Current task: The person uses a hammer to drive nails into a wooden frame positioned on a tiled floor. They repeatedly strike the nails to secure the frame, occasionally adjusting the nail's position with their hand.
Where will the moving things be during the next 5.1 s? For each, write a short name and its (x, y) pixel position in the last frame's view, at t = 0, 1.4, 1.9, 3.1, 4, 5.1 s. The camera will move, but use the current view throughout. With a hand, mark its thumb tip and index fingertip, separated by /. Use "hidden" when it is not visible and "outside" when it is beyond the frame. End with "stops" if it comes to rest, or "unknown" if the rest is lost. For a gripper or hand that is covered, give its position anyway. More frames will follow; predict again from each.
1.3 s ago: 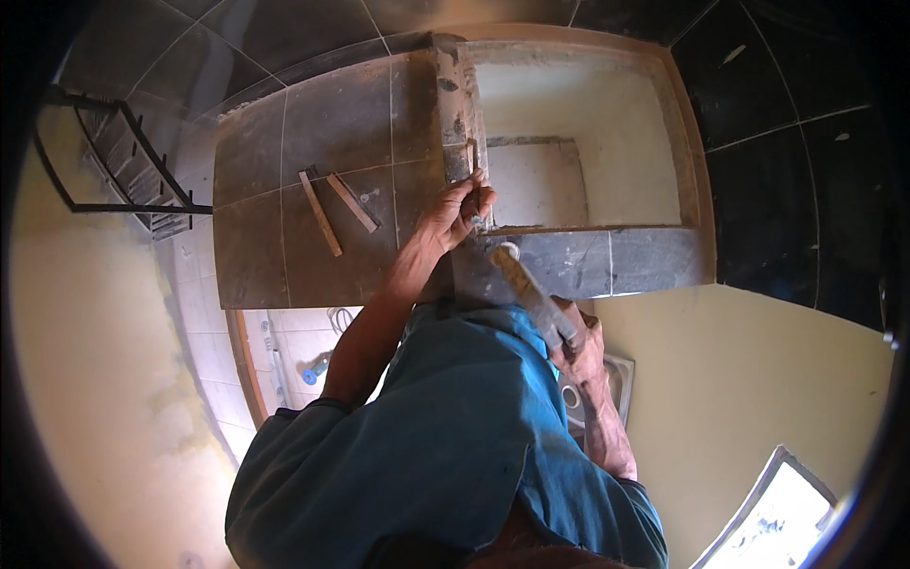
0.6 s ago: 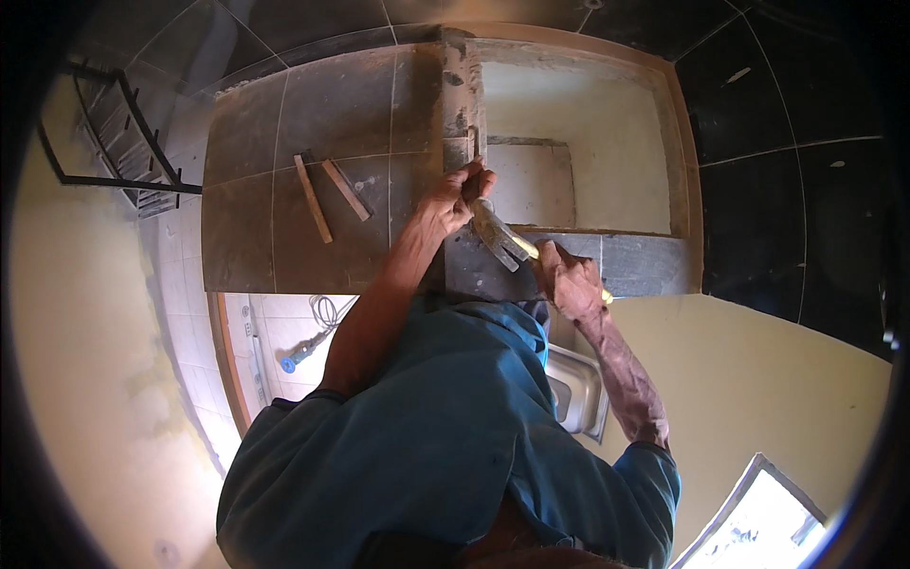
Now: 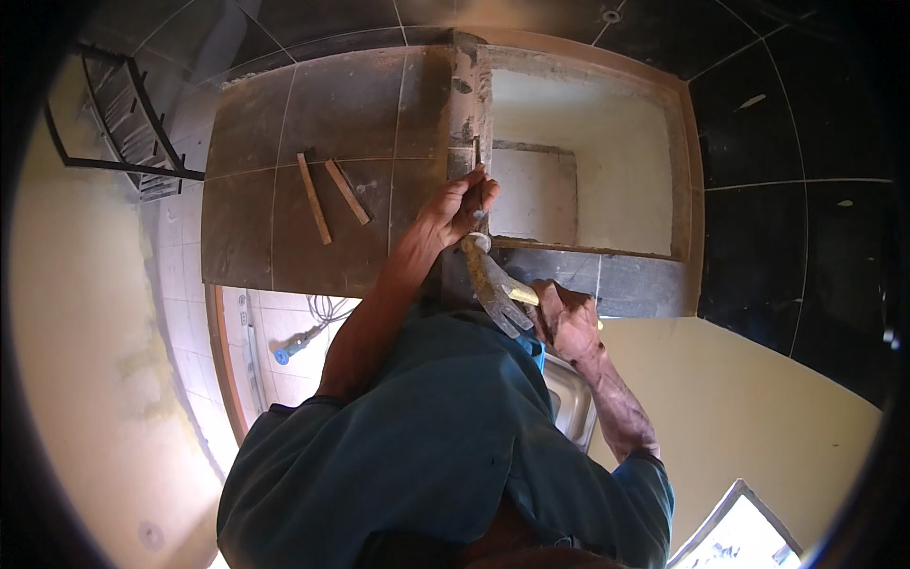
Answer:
claw hammer with yellow handle: (520, 294) (521, 267) (513, 286) (532, 256) (524, 274) (524, 279)
thin metal chisel: (478, 174) (507, 186) (487, 180) (488, 164) (492, 173) (479, 170)
left hand: (480, 167)/(487, 183) (484, 192)/(497, 202) (496, 182)/(495, 196) (489, 164)/(499, 166) (499, 171)/(502, 185) (490, 175)/(486, 183)
right hand: (530, 305)/(536, 287) (537, 277)/(537, 260) (521, 298)/(527, 280) (532, 279)/(547, 262) (535, 294)/(542, 277) (526, 292)/(538, 282)

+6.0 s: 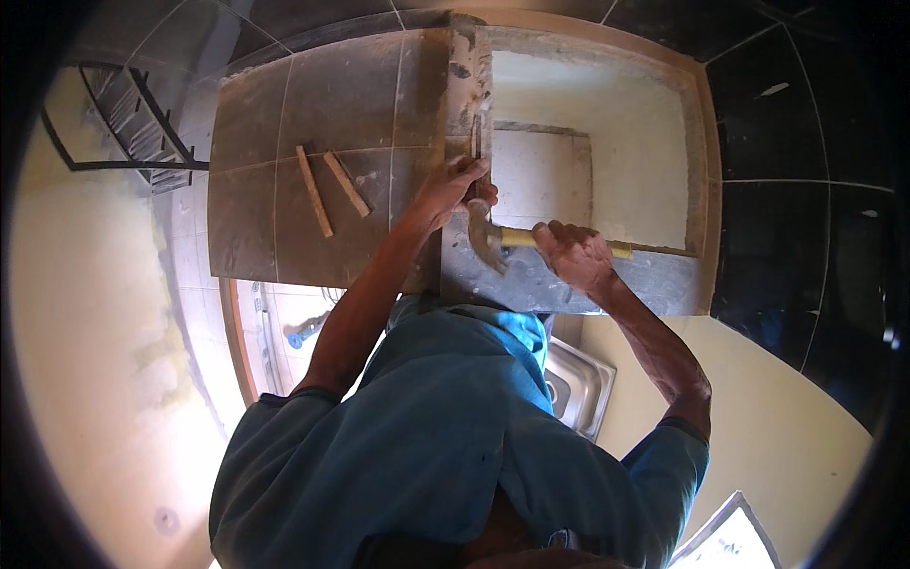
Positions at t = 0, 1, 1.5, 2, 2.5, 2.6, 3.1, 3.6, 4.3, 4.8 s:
claw hammer with yellow handle: (523, 238) (512, 271) (539, 229) (529, 299) (530, 239) (521, 278) (523, 273) (535, 246) (547, 296) (543, 245)
right hand: (538, 247)/(544, 245) (528, 281)/(531, 266) (548, 242)/(562, 239) (537, 267)/(542, 260) (540, 240)/(551, 238) (536, 263)/(542, 259) (540, 258)/(538, 251) (550, 258)/(554, 247) (552, 260)/(573, 260) (557, 238)/(552, 228)

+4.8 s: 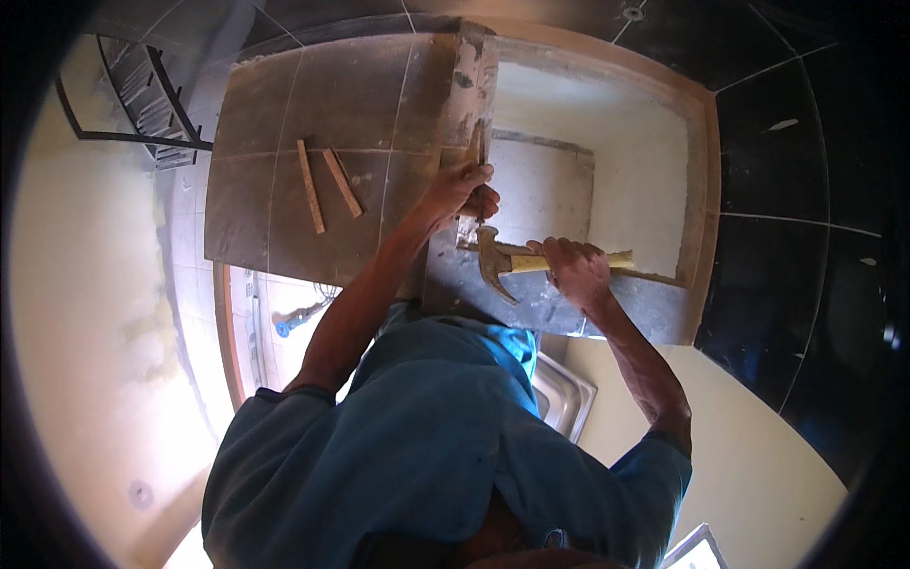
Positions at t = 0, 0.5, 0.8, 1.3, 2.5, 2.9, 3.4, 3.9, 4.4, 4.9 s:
claw hammer with yellow handle: (530, 262) (554, 222) (587, 220) (595, 132) (649, 142) (631, 59) (525, 71) (587, 65) (613, 114) (549, 54)
thin metal chisel: (479, 172) (477, 155) (515, 145) (520, 134) (479, 67) (484, 72) (474, 77) (479, 76) (498, 56) (490, 61)
left hand: (489, 169)/(488, 182) (486, 152)/(489, 166) (516, 136)/(521, 142) (530, 123)/(540, 143) (482, 77)/(481, 71) (468, 91)/(482, 73) (465, 96)/(480, 74) (471, 66)/(475, 59) (486, 71)/(495, 60) (480, 77)/(491, 65)
right hand: (545, 255)/(541, 246) (542, 243)/(556, 252) (572, 235)/(572, 258) (557, 152)/(571, 154) (631, 154)/(624, 159) (600, 94)/(613, 77) (541, 103)/(555, 85) (577, 95)/(585, 94) (607, 135)/(606, 140) (563, 88)/(570, 84)

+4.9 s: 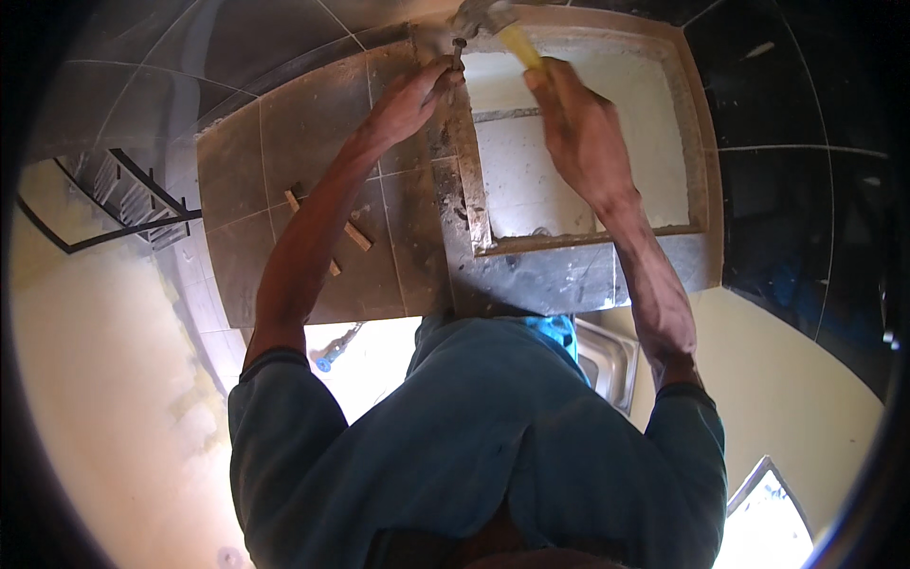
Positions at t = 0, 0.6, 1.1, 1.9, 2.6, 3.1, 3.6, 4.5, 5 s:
claw hammer with yellow handle: (522, 50) (582, 27) (597, 83) (553, 106) (628, 168) (608, 217) (623, 197) (574, 172) (573, 200)
thin metal chisel: (456, 61) (457, 62) (458, 81) (477, 89) (399, 73) (422, 38) (550, 122) (544, 147) (457, 83)
left hand: (452, 81)/(459, 66) (449, 86)/(453, 69) (457, 77)/(461, 69) (471, 109)/(475, 92) (396, 65)/(398, 72) (446, 60)/(410, 48) (544, 136)/(549, 117) (539, 149)/(554, 161) (450, 84)/(469, 94)
right hand: (546, 84)/(551, 76) (574, 69)/(579, 57) (593, 118)/(591, 110) (565, 145)/(573, 127) (617, 185)/(615, 192) (596, 234)/(597, 237) (608, 209)/(608, 223) (559, 198)/(558, 200) (568, 207)/(581, 197)

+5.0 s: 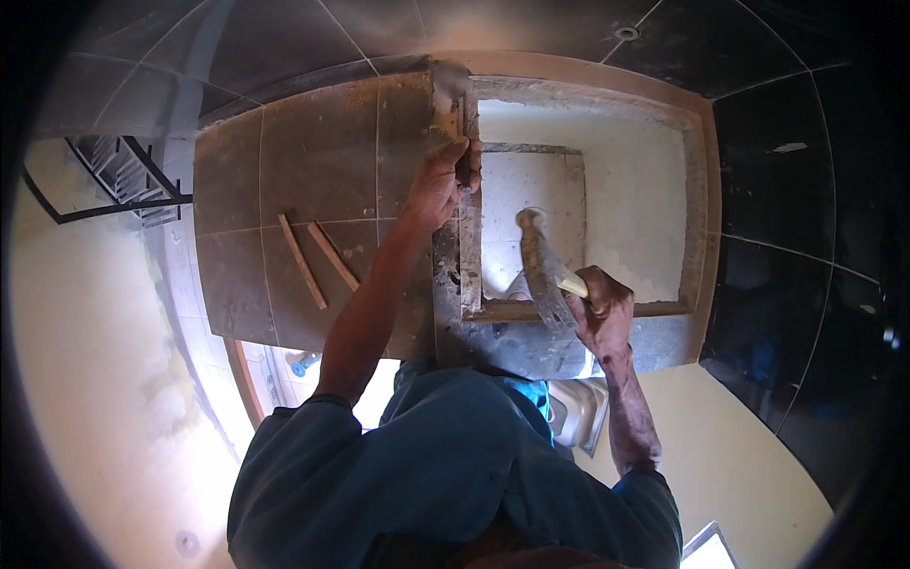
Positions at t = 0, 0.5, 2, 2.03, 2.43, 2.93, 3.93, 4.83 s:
claw hammer with yellow handle: (566, 282) (518, 284) (519, 306) (519, 307) (503, 309) (507, 268) (533, 268) (604, 371)
thin metal chisel: (466, 135) (466, 146) (466, 129) (466, 130) (469, 128) (469, 135) (475, 139) (547, 175)
left hand: (460, 136)/(478, 148) (458, 140)/(473, 148) (462, 135)/(477, 145) (460, 134)/(474, 144) (461, 126)/(470, 137) (464, 133)/(474, 142) (474, 145)/(482, 154) (547, 186)/(540, 200)
right hand: (561, 288)/(575, 280) (537, 283)/(549, 278) (538, 317)/(542, 306) (538, 316)/(542, 307) (503, 290)/(526, 283) (511, 261)/(536, 251) (537, 269)/(553, 256) (587, 377)/(589, 373)

